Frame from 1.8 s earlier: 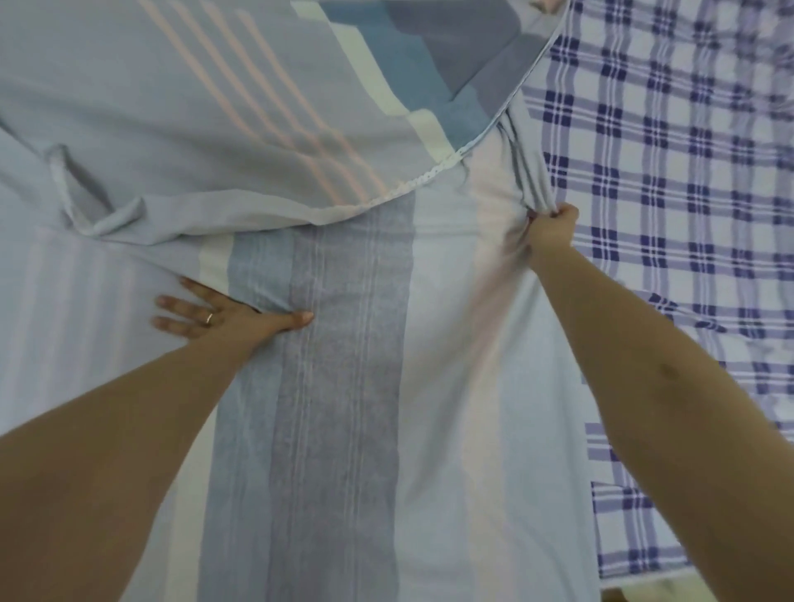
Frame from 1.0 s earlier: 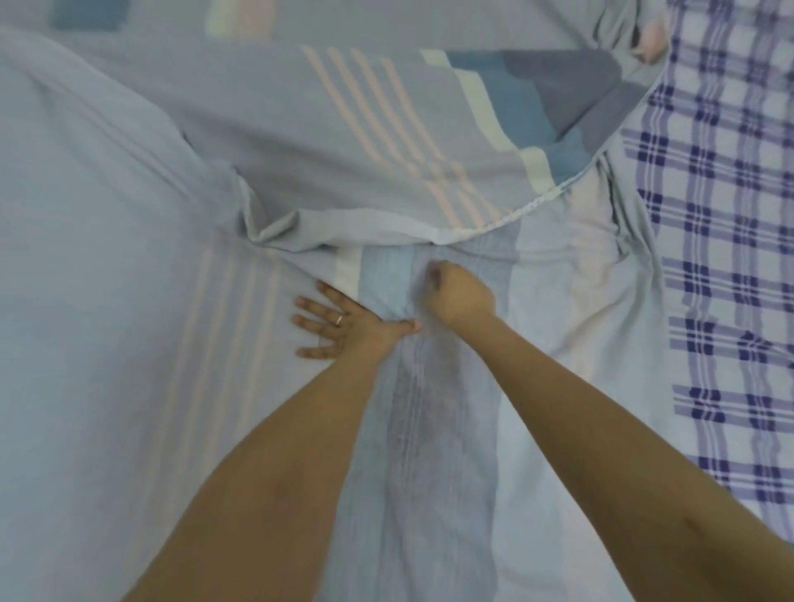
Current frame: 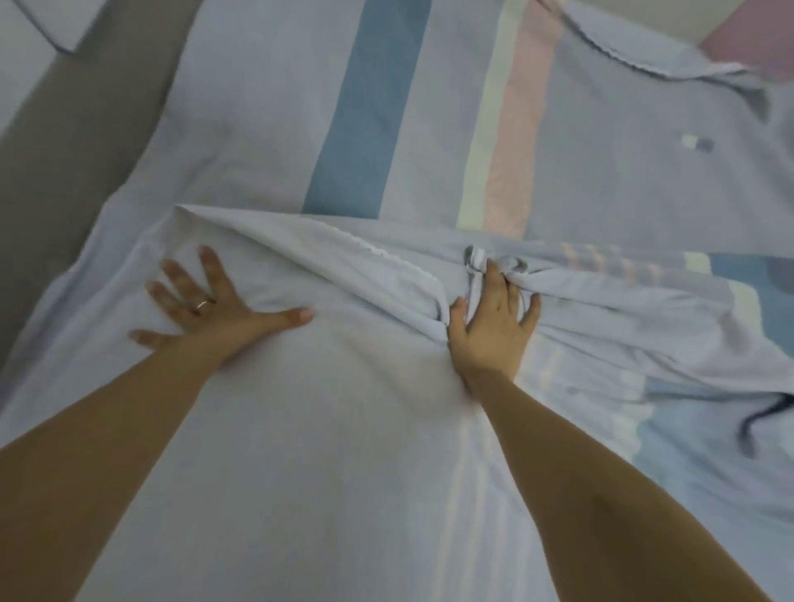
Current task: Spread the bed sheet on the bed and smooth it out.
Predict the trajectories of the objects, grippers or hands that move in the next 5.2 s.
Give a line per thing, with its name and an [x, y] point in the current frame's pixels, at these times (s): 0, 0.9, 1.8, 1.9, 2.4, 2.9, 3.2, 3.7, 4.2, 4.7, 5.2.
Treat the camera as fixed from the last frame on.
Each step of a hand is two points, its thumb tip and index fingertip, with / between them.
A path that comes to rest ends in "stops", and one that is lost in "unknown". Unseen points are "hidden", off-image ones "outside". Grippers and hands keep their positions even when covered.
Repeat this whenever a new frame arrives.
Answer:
light blue striped bed sheet: [397, 335] [395, 331] [402, 238] [396, 235] [400, 236] [388, 255] [386, 257] [368, 234] [354, 240] [367, 288] [381, 324]
left hand: [321, 311]/[206, 244] [326, 297]/[200, 240] [316, 291]/[180, 239] [315, 294]/[183, 240] [315, 293]/[178, 241] [314, 298]/[180, 244] [313, 297]/[177, 244] [310, 301]/[179, 240] [310, 305]/[182, 243] [317, 300]/[185, 238] [317, 303]/[192, 245]
right hand: [465, 297]/[491, 262] [485, 307]/[485, 267] [362, 18]/[366, 2] [355, 0]/outside [401, 151]/[390, 147] [359, 168]/[332, 150] [339, 175]/[327, 165] [242, 18]/[239, 14] [204, 3]/[203, 25] [441, 302]/[447, 258] [446, 319]/[445, 271]

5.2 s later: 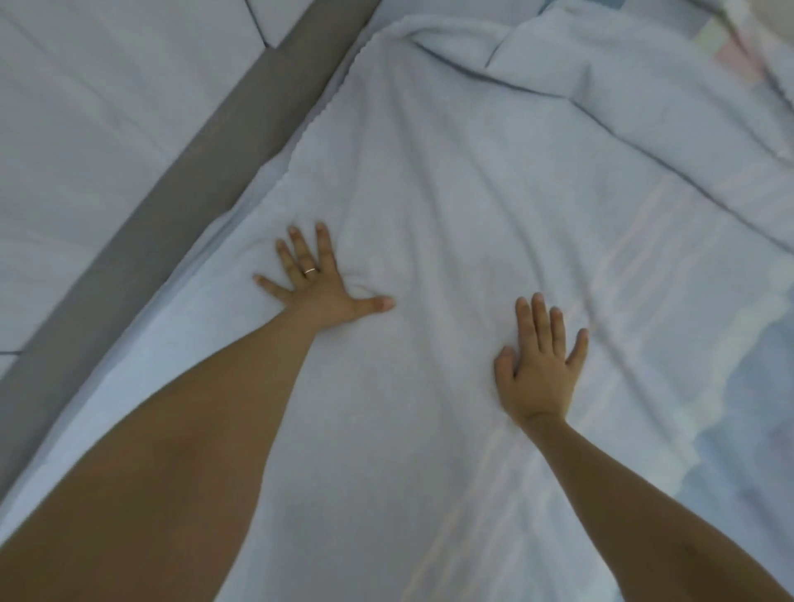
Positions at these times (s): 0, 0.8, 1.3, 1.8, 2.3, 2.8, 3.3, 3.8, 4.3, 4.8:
light blue striped bed sheet: [447, 335] [628, 415] [738, 345] [696, 365] [713, 340] [736, 362] [757, 328] [707, 300] [737, 294] [761, 321]
left hand: [399, 301]/[316, 221] [689, 458]/[650, 402] [721, 316]/[682, 276] [729, 317]/[687, 276] [722, 317]/[682, 276] [726, 318]/[686, 277] [783, 234]/outside outside outside [782, 260]/outside
right hand: [508, 349]/[523, 304] [787, 499]/outside outside outside outside outside outside outside outside outside

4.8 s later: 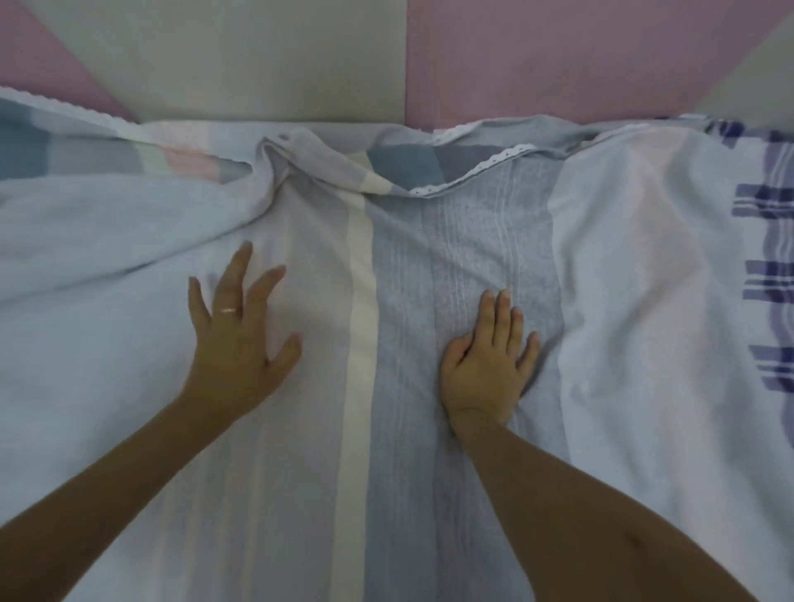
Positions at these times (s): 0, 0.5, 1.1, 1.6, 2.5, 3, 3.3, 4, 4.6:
light blue striped bed sheet: [347, 385] [332, 480] [322, 515] [315, 543] [198, 454] [184, 406] [140, 400] [133, 408] [176, 367]
left hand: [300, 331]/[276, 272] [302, 589]/[281, 516] [288, 588]/[270, 515] [288, 587]/[273, 515] [151, 433]/[128, 379] outside [16, 276]/[8, 260] [28, 361]/[31, 341] outside
right hand: [470, 336]/[495, 297] [466, 336]/[492, 296] [428, 329]/[432, 323] [315, 510]/[319, 433] [214, 350]/[219, 298] [210, 350]/[223, 296] stops

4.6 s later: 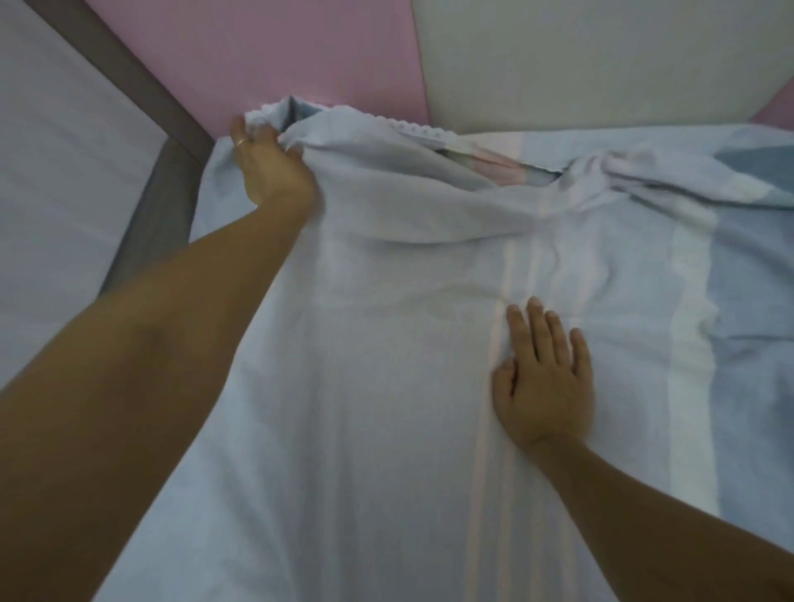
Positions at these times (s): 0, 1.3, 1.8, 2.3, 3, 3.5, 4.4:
light blue striped bed sheet: [434, 372] [461, 369] [461, 472] [508, 547] outside outside outside
left hand: [275, 135]/[245, 111] [373, 172]/[384, 134] [347, 410]/[345, 390] [348, 420]/[337, 405] outside outside outside

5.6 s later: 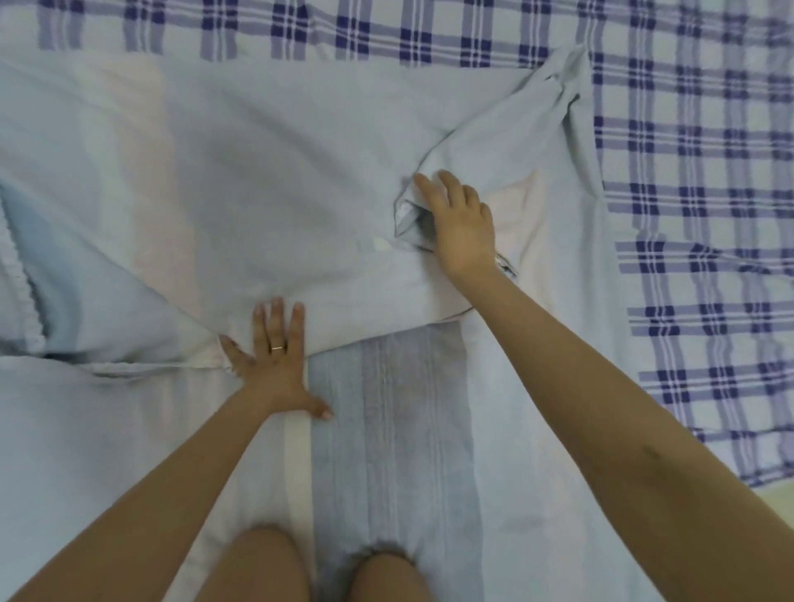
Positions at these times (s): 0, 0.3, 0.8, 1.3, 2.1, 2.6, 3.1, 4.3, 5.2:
light blue striped bed sheet: [298, 323] [305, 318] [315, 310] [324, 304] [319, 335] [344, 396] [362, 597] outside outside
left hand: [339, 416]/[290, 302] [341, 415]/[281, 300] [344, 412]/[286, 302] [343, 411]/[283, 299] [348, 368]/[298, 302] [266, 357]/[281, 338] outside outside outside
right hand: [441, 210]/[424, 171] [549, 183]/[535, 178] unknown

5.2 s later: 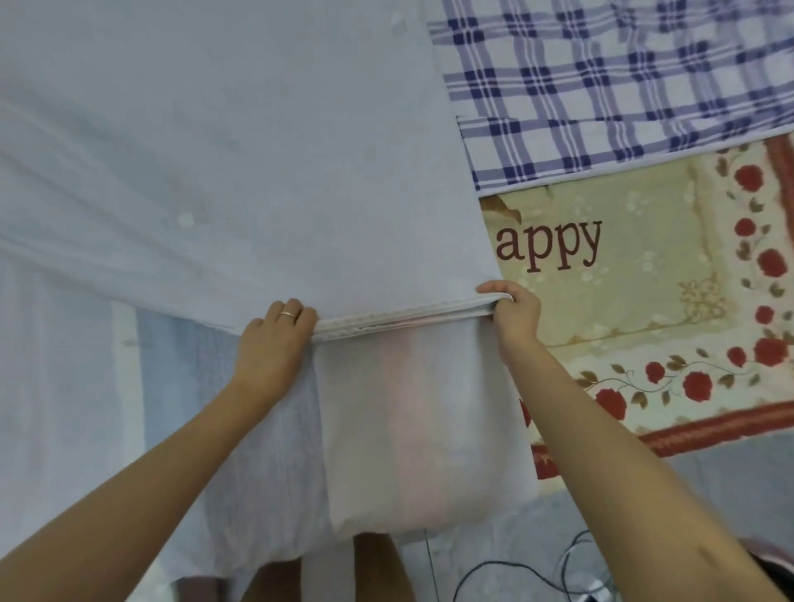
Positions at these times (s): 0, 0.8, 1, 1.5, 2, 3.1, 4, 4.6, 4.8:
light blue striped bed sheet: [236, 261] [239, 304] [234, 318] [131, 301] [76, 289] [64, 280] [63, 283] [53, 285] [31, 300]
left hand: [275, 356]/[296, 332] [245, 360]/[255, 347] [253, 359]/[262, 353] [169, 326]/[181, 317] [83, 267]/[92, 235] [84, 204]/[91, 202] [13, 232]/outside outside outside
right hand: [497, 313]/[477, 293] [504, 347]/[490, 321] [445, 332]/[445, 290] [228, 358]/[223, 295] [204, 284]/[211, 293] [201, 270]/[193, 284] [211, 280]/[204, 293] [213, 281]/[208, 293] [220, 289]/[209, 296]

